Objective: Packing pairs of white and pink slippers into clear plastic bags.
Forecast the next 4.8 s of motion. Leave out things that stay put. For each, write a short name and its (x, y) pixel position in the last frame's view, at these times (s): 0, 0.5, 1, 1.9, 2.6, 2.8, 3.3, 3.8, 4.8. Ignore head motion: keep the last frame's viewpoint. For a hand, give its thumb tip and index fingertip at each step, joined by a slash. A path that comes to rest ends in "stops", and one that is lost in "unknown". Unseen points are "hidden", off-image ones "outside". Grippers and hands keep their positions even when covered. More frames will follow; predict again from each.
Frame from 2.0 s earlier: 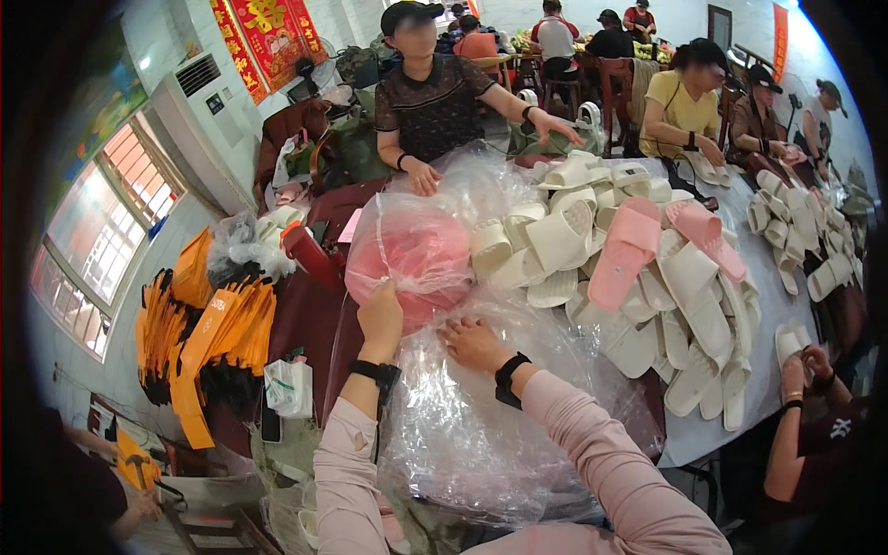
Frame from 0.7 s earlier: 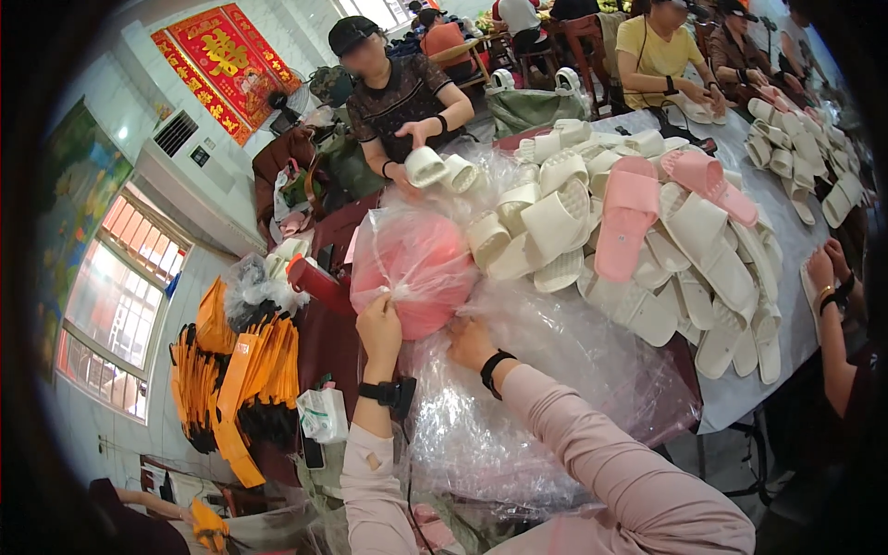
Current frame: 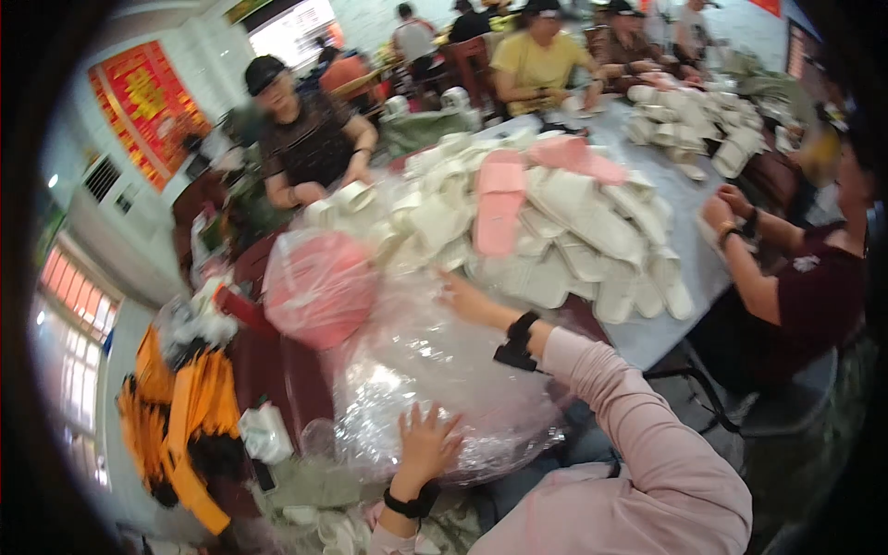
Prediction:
pair of pink slippers: (527, 185) (527, 185) (527, 185) (525, 188) (514, 225) (503, 303) (526, 352) (522, 356) (497, 388)
left hand: (466, 441)/(464, 416) (478, 430)/(473, 406) (476, 429)/(470, 406) (477, 426)/(472, 404) (478, 423)/(473, 400) (479, 421)/(472, 397) (484, 417)/(477, 392) (484, 419)/(478, 395) (457, 407)/(433, 382)
right hand: (435, 306)/(433, 269) (492, 396)/(478, 371) (491, 383)/(475, 357) (493, 228)/(493, 219) (525, 238)/(515, 226) (514, 281)/(500, 282) (552, 346)/(549, 325) (533, 352)/(518, 347) (519, 382)/(503, 367)

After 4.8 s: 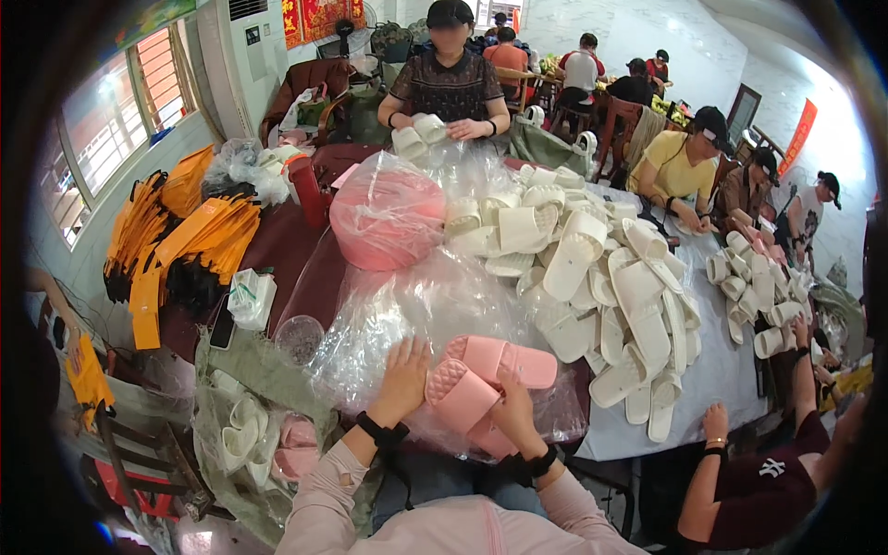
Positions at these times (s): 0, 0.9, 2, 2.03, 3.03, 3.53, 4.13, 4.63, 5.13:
pair of pink slippers: (486, 387) (476, 426) (475, 366) (476, 362) (476, 354) (476, 353) (466, 349) (466, 352) (470, 346)
clear plastic bag: (441, 354) (441, 351) (453, 353) (454, 353) (464, 349) (463, 349) (451, 353) (453, 356) (462, 357)
left hand: (436, 383)/(431, 349) (420, 354)/(424, 340) (456, 395)/(475, 379) (459, 397)/(478, 383) (451, 404)/(451, 399) (447, 399)/(455, 392) (461, 410)/(466, 402) (457, 407)/(458, 410) (456, 409)/(457, 403)
right hand: (499, 397)/(496, 375) (488, 434)/(481, 417) (472, 375)/(477, 361) (475, 373)/(481, 360) (470, 369)/(481, 353) (475, 413)/(475, 388) (478, 417)/(476, 390) (485, 419)/(480, 389) (493, 399)/(500, 379)

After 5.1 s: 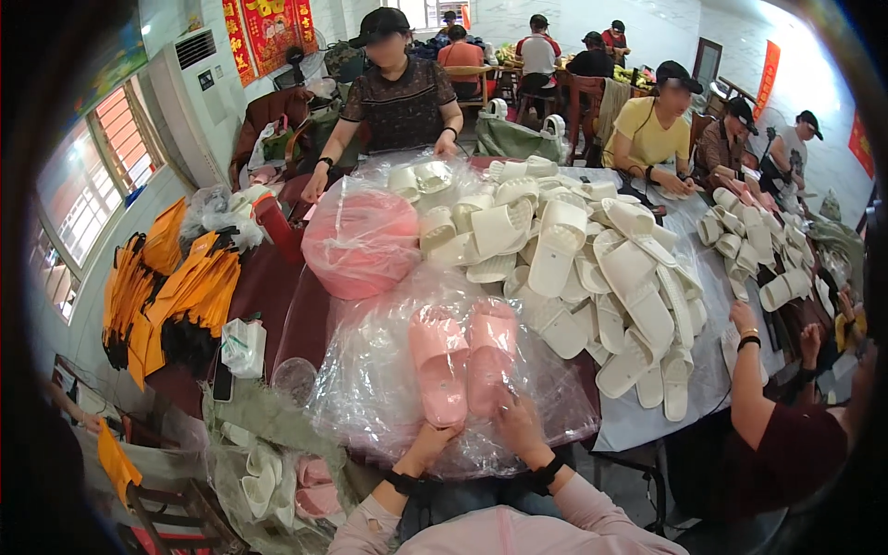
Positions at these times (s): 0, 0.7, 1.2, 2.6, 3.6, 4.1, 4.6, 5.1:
pair of pink slippers: (463, 361) (462, 362) (466, 361) (456, 369) (432, 362) (434, 367) (438, 371) (444, 370)
clear plastic bag: (458, 372) (457, 376) (460, 378) (453, 374) (435, 367) (434, 372) (438, 376) (442, 376)
left hand: (462, 424)/(462, 418) (454, 416)/(455, 419) (455, 416)/(459, 419) (477, 442)/(487, 432) (476, 413)/(489, 411) (484, 415)/(498, 412) (490, 417)/(503, 416) (488, 421)/(503, 421)
right hand: (497, 409)/(500, 389) (527, 450)/(526, 452) (525, 431)/(521, 430) (497, 437)/(495, 421) (483, 470)/(487, 438) (498, 456)/(496, 417) (503, 445)/(508, 438) (498, 436)/(490, 449)

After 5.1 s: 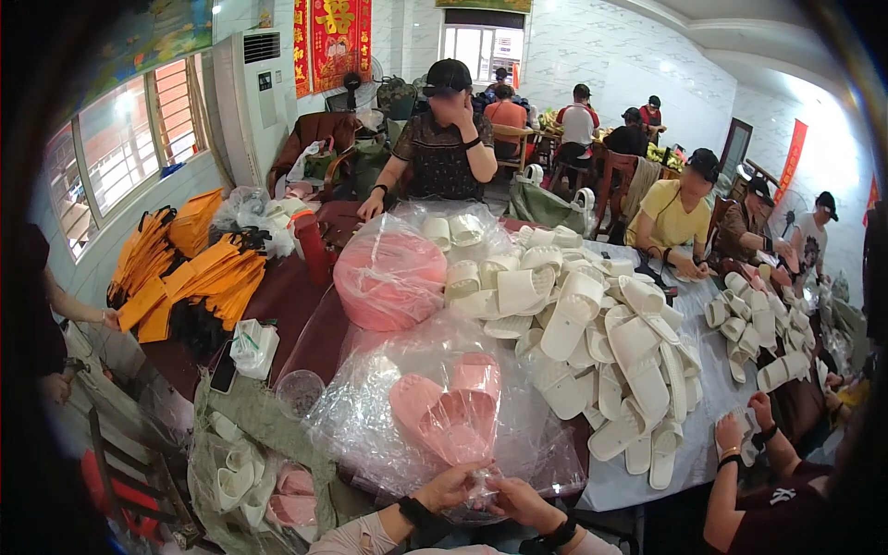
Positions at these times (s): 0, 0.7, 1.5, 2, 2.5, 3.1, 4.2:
pair of pink slippers: (450, 412) (448, 410) (449, 416) (454, 415) (450, 404) (432, 397) (432, 399)
clear plastic bag: (447, 416) (448, 414) (449, 418) (454, 418) (450, 408) (435, 402) (435, 404)
left hand: (482, 465)/(496, 468) (462, 466)/(486, 469) (485, 461)/(493, 465) (488, 461)/(505, 469) (475, 450)/(476, 462) (457, 455)/(453, 463) (458, 455)/(456, 466)
right hand: (490, 480)/(479, 491) (485, 503)/(462, 487) (495, 487)/(500, 481) (489, 469)/(482, 486) (497, 483)/(484, 489) (720, 482)/(663, 542) (726, 552)/outside

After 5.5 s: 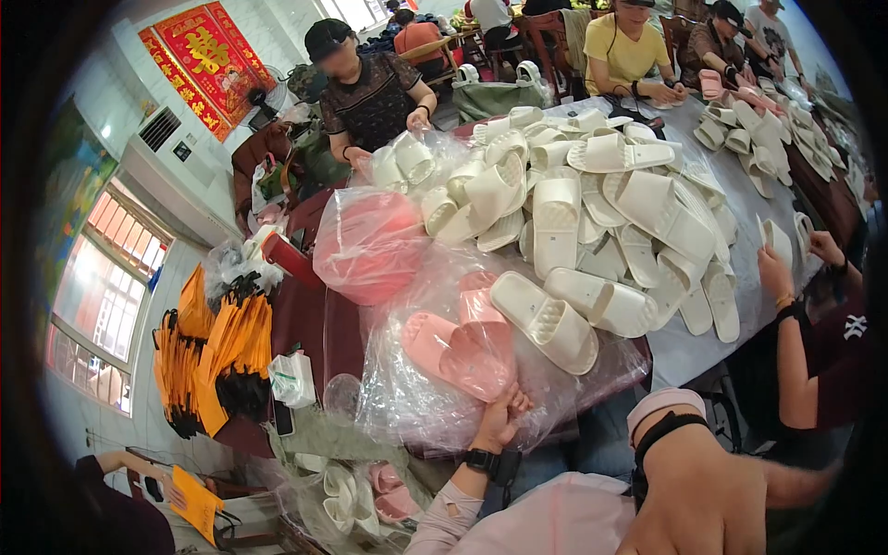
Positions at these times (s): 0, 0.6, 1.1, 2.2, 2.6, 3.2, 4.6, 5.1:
pair of pink slippers: (462, 341) (462, 342) (461, 342) (464, 341) (467, 338) (450, 342) (480, 335) (403, 330)
clear plastic bag: (465, 348) (464, 352) (464, 352) (467, 346) (468, 344) (448, 351) (481, 339) (403, 330)
pair of white slippers: (572, 312) (572, 312) (572, 312) (571, 311) (591, 323) (546, 355) hidden hidden
left hand: (514, 383)/(513, 398) (512, 383)/(512, 394) (512, 384)/(511, 399) (515, 383)/(516, 392) (515, 382)/(517, 394) (513, 387)/(517, 394) (525, 373)/(529, 380) (500, 394)/(510, 399)

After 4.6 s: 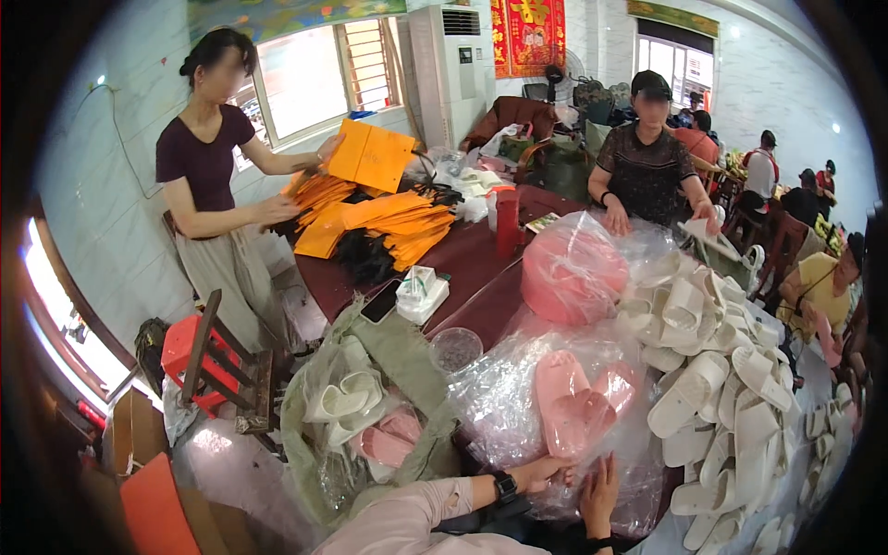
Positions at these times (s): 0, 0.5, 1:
pair of pink slippers: (581, 404) (567, 351) (343, 387)
clear plastic bag: (579, 407) (567, 351) (353, 390)
left hand: (577, 457)/(574, 464) (576, 454)/(574, 463) (376, 370)/(382, 375)

